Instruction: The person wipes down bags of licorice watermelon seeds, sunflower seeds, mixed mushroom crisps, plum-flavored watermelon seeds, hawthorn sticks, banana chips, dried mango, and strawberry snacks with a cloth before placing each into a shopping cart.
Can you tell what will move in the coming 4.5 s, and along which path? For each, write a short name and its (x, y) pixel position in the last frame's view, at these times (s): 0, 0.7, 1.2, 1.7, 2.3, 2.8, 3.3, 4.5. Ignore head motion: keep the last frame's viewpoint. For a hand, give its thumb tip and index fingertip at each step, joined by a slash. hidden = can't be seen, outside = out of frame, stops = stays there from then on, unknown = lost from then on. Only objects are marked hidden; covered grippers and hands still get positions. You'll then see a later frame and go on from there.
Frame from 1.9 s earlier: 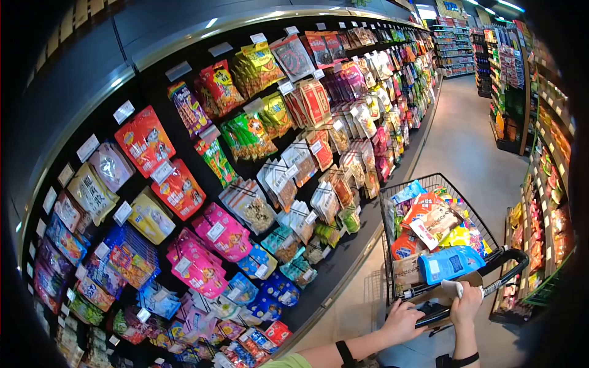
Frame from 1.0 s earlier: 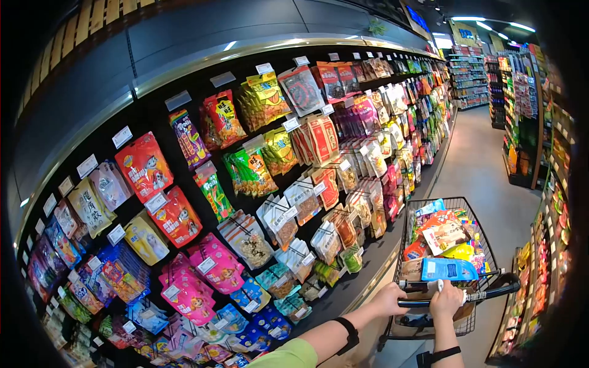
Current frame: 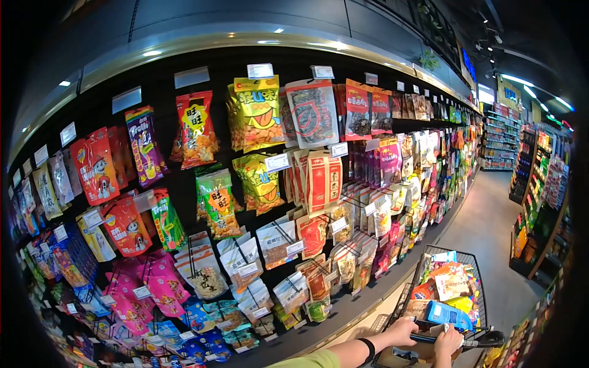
black wire shopping cart: (444, 294) (456, 266) (454, 251) stops
white cloth: (441, 329) (464, 285) (463, 257) (364, 165) (338, 141) (372, 149) (404, 162) (430, 225)
silver watermelon seed bag with red stripe: (313, 113) (313, 113) (313, 113) (313, 113) (311, 108) (321, 112) (364, 136) (409, 212)
left hand: (414, 341)/(413, 333) (443, 294)/(443, 276) (364, 227)/(359, 216) (315, 151)/(299, 143) (322, 134)/(314, 130) (317, 124)/(317, 120) (354, 146)/(355, 142) (416, 239)/(406, 232)
right hand: (446, 333)/(449, 331) (468, 285)/(470, 286) (469, 253)/(470, 250) (381, 159)/(375, 157) (348, 130)/(341, 132) (388, 144)/(383, 141) (418, 158)/(409, 157) (437, 239)/(429, 223)

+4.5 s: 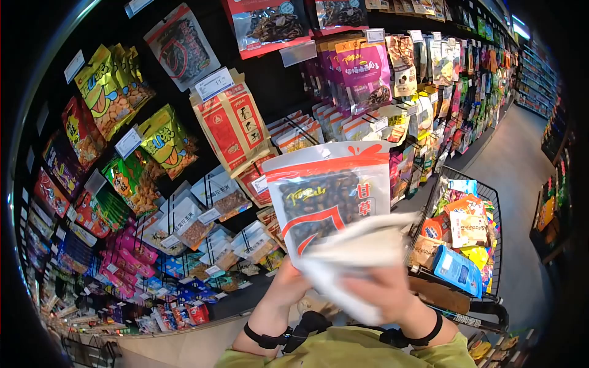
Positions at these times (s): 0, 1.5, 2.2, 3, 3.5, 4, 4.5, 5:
white cloth: (354, 259) (383, 265) (301, 286) (379, 254) (372, 251) (371, 252) (372, 263) (371, 268)
silver watermelon seed bag with red stripe: (329, 204) (323, 242) (288, 234) (319, 247) (312, 251) (315, 265) (315, 254) (311, 255)
left hand: (328, 267)/(326, 236) (294, 269)/(278, 247) (302, 308)/(307, 253) (293, 320)/(325, 263) (297, 310)/(317, 256) (289, 280)/(317, 253) (297, 310)/(326, 265) (289, 320)/(320, 270)
right hand: (358, 294)/(348, 258) (369, 266)/(353, 249) (327, 324)/(294, 310) (365, 290)/(370, 255) (371, 271)/(372, 242) (369, 273)/(368, 248) (368, 277)/(367, 251) (371, 286)/(370, 255)

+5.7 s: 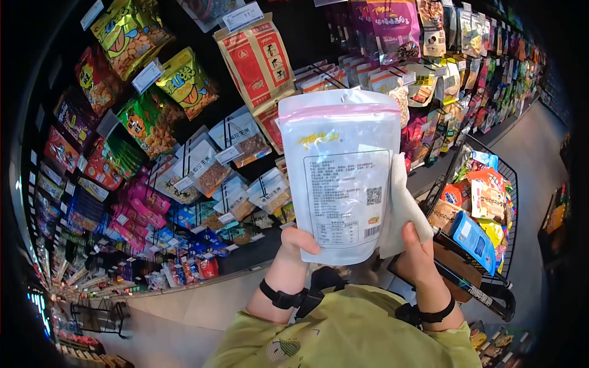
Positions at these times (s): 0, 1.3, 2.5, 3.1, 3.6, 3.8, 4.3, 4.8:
white cloth: (403, 207) (406, 191) (459, 206) (459, 215) (436, 231) (432, 232) (433, 236) (435, 238)
silver watermelon seed bag with red stripe: (342, 177) (337, 170) (405, 184) (400, 196) (375, 228) (370, 231) (370, 237) (372, 236)
left hand: (307, 250)/(336, 193) (328, 234)/(356, 184) (381, 223)/(370, 178) (374, 234)/(378, 202) (336, 162)/(338, 163) (334, 162)/(339, 173) (327, 161)/(341, 175) (328, 165)/(342, 182)
right hand: (406, 224)/(398, 196) (411, 213)/(405, 187) (450, 200)/(437, 188) (449, 211)/(434, 195) (426, 234)/(406, 215) (423, 234)/(400, 214) (424, 239)/(403, 217) unknown

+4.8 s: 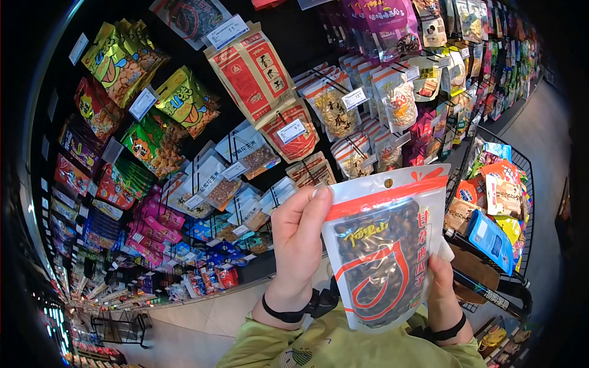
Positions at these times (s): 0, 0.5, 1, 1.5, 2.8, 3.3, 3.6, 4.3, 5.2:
white cloth: (445, 251) (447, 253) (449, 257) (447, 255) (439, 231) (356, 198) (330, 149) outside outside
silver watermelon seed bag with red stripe: (383, 247) (386, 250) (387, 253) (381, 248) (498, 224) stops
red watermelon seed bag with orange top: (269, 4) (269, 4) (269, 4) (269, 4) (269, 4) (269, 4) (269, 4) (269, 4) outside
left hand: (320, 190)/(337, 206) (325, 197)/(343, 206) (324, 205)/(345, 208) (323, 199)/(344, 201) (423, 228)/(415, 210) (347, 204)/(341, 191) (306, 166)/(300, 146) (230, 51)/(227, 28) outside

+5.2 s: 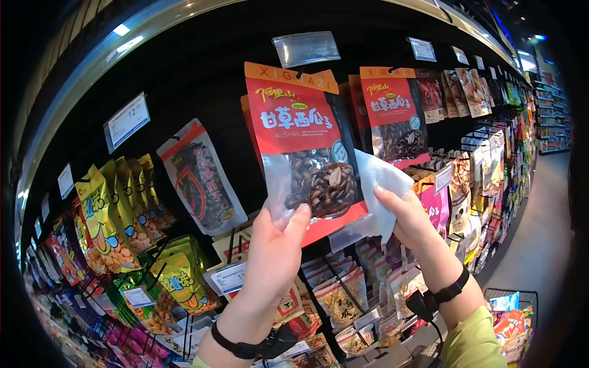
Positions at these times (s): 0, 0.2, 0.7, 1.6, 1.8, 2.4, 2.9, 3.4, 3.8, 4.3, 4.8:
white cloth: (381, 191) (400, 183) (453, 215) outside outside outside outside outside outside outside outside
red watermelon seed bag with orange top: (304, 152) (312, 141) (319, 195) outside outside outside outside outside outside outside outside
left hand: (309, 207)/(298, 185) (311, 209)/(302, 186) (325, 296)/(303, 259) outside outside outside outside outside outside outside outside
right hand: (382, 187)/(371, 175) (392, 187)/(387, 169) (426, 244)/(429, 191) outside outside outside outside outside outside outside outside

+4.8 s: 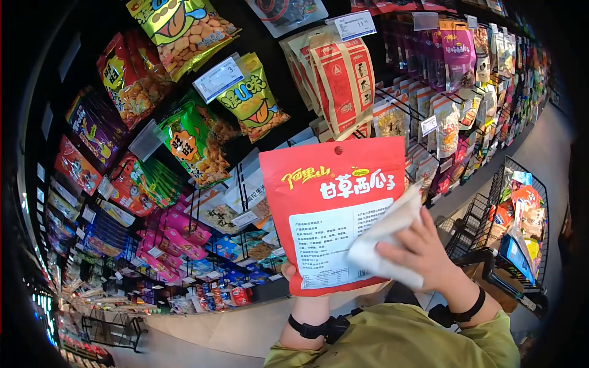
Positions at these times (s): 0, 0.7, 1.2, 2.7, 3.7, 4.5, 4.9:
white cloth: (387, 239) (425, 241) (434, 231) (550, 229) (537, 267) (525, 204) (388, 100)
red watermelon seed bag with orange top: (339, 213) (354, 224) (370, 231) (539, 209) (535, 181) stops
left hand: (291, 270)/(313, 221) (302, 246)/(320, 218) (332, 239)/(344, 225) (501, 228)/(501, 225) (505, 259)/(503, 252) (426, 223)/(428, 210) (344, 113)/(312, 94)
right hand: (396, 269)/(379, 247) (406, 249)/(400, 216) (417, 237)/(409, 213) (542, 226)/(545, 217) (541, 269)/(539, 270) (528, 215)/(532, 206) (401, 93)/(391, 89)

